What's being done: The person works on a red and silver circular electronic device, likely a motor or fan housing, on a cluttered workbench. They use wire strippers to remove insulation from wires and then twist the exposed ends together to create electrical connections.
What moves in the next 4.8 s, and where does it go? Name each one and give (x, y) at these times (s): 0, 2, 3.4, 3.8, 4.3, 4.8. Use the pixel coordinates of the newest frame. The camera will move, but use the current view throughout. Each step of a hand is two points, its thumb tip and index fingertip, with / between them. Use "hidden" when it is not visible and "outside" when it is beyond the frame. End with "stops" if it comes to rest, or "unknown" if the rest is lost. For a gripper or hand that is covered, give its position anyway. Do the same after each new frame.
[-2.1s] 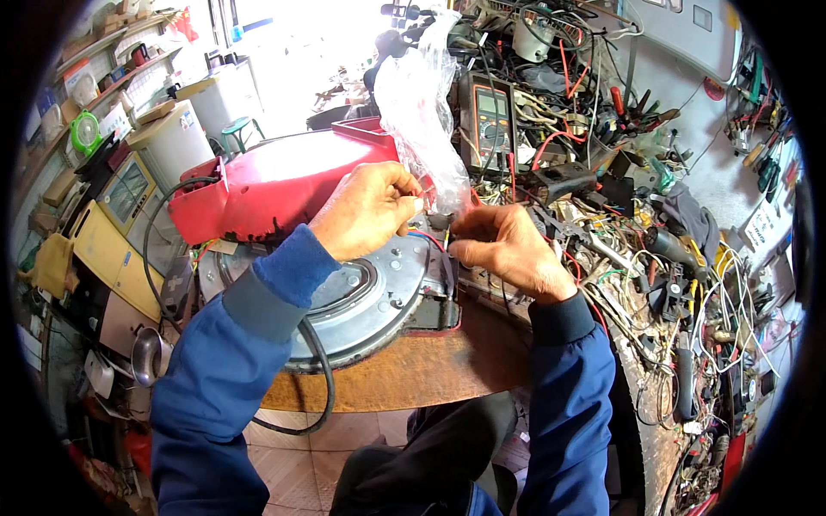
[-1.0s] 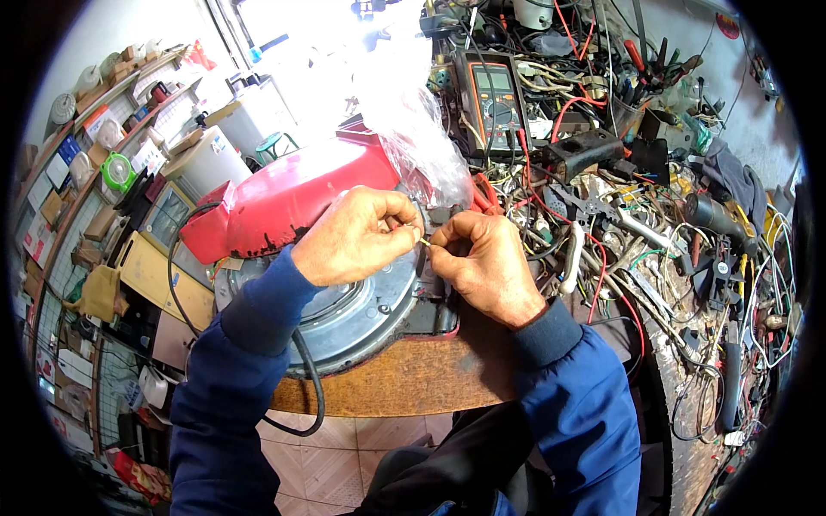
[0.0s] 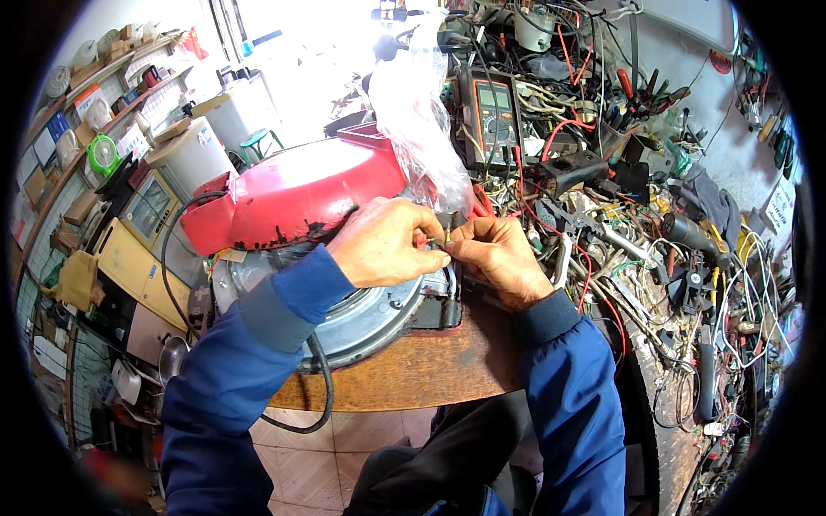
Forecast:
metal wire stripper pliers with grey handles: (576, 230) (502, 259) (500, 265) (500, 264) (502, 265) (502, 277)
left hand: (436, 257)/(433, 244) (431, 273)/(433, 255) (429, 274)/(429, 257) (429, 274)/(430, 255) (430, 274)/(432, 255) (443, 254)/(437, 240)
right hand: (450, 247)/(450, 252) (506, 287)/(523, 236) (523, 297)/(527, 250) (525, 297)/(526, 247) (527, 296)/(527, 249) (509, 310)/(520, 267)

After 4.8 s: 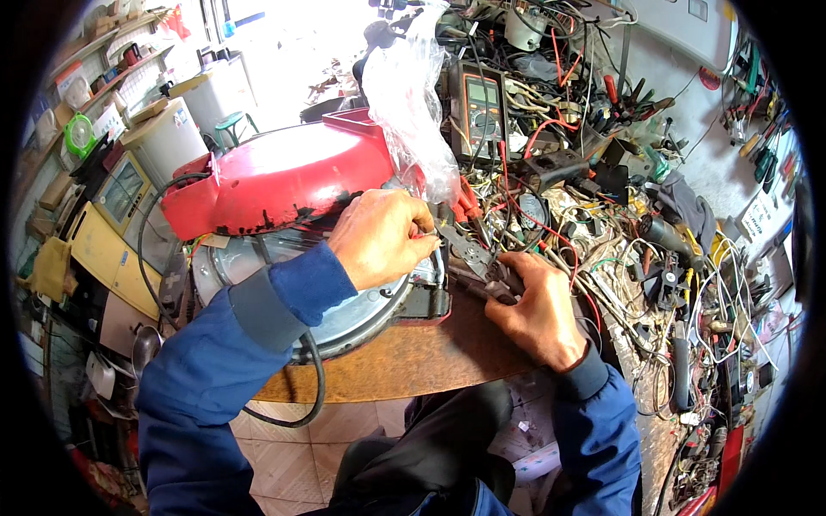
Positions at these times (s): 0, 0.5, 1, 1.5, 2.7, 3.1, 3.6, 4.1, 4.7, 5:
metal wire stripper pliers with grey handles: (488, 268) (478, 281) (479, 277) (480, 280) (481, 280) (479, 280) (476, 277) (486, 282) (602, 233) (622, 235)
left hand: (429, 243)/(423, 230) (425, 242)/(425, 234) (422, 242)/(424, 236) (422, 242)/(422, 236) (426, 242)/(424, 239) (426, 242)/(426, 238) (418, 239)/(412, 241) (429, 238)/(423, 239) (425, 247)/(423, 231) (411, 251)/(409, 238)
right hand: (493, 300)/(504, 259) (466, 316)/(493, 278) (461, 320)/(493, 279) (466, 322)/(495, 280) (473, 320)/(497, 279) (472, 319)/(496, 280) (468, 316)/(493, 279) (487, 309)/(495, 285) (579, 231)/(598, 211) (452, 242)/(448, 235)

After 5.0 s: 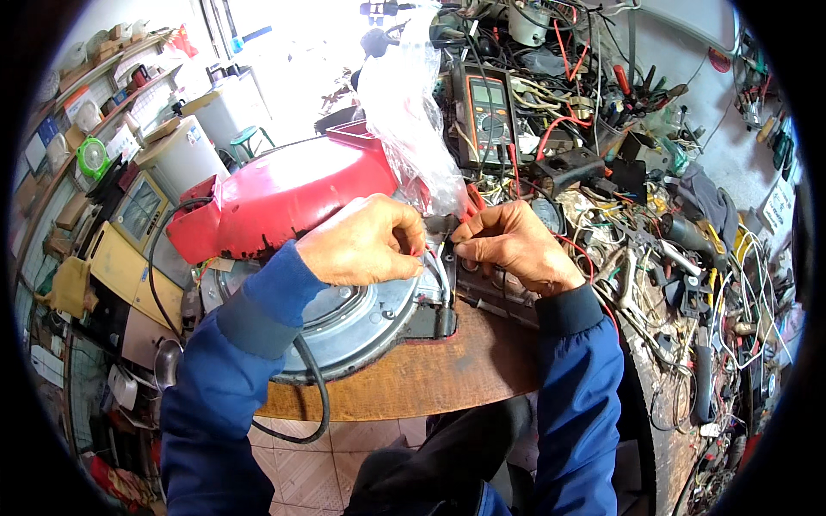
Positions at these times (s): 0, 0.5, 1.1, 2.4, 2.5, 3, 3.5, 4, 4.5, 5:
left hand: (417, 269)/(415, 255) (416, 256)/(416, 250) (417, 244)/(415, 243) (418, 245)/(420, 244) (420, 245)/(420, 245) (418, 241)/(420, 241) stops
right hand: (460, 257)/(456, 249) (434, 253)/(429, 253) (432, 251)/(428, 252) (428, 254)/(424, 251) (429, 254)/(425, 251) (429, 252)/(426, 253) (443, 233)/(438, 237) (447, 232)/(442, 241) (446, 229)/(442, 241) (467, 217)/(463, 231)

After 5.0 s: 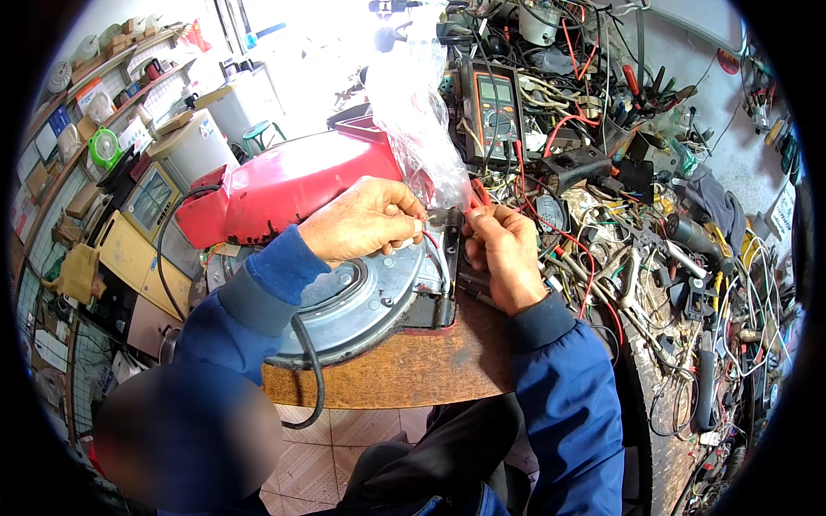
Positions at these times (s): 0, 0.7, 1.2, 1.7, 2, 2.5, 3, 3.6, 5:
right hand: (472, 210)/(468, 223) (471, 206)/(468, 212) (450, 229)/(444, 228) (473, 199)/(469, 202) (450, 216)/(458, 226) (448, 226)/(461, 238) (472, 190)/(470, 205) (442, 253)/(444, 253) (436, 244)/(436, 251)

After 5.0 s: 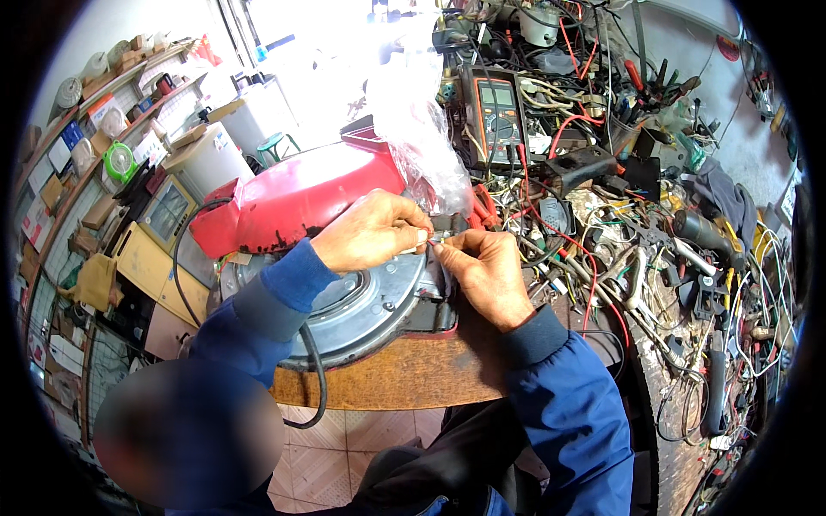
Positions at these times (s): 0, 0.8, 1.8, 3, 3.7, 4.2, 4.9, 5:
left hand: (425, 238)/(428, 238) (426, 239)/(428, 239) (425, 241)/(429, 241) (425, 237)/(427, 236) (425, 239)/(428, 236) (424, 235)/(427, 230) (424, 229)/(430, 223) (423, 228)/(429, 221)

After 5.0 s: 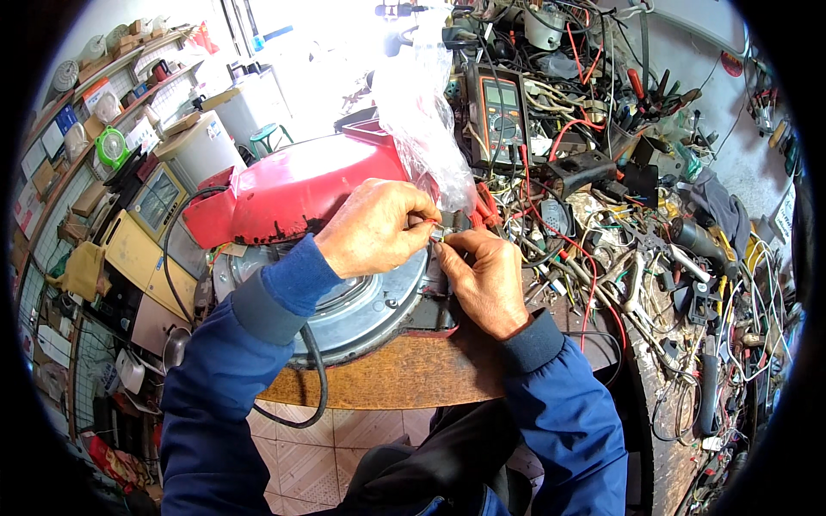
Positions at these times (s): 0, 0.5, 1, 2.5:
bunch of thin red and blue appliance wires: (436, 236) (439, 228) (439, 229) (450, 252)
left hand: (425, 224)/(432, 218) (428, 228)/(434, 221) (426, 231)/(436, 226) (424, 257)/(430, 246)
right hand: (441, 248)/(445, 246) (447, 242)/(457, 207) (452, 237)/(451, 225) (450, 258)/(451, 257)

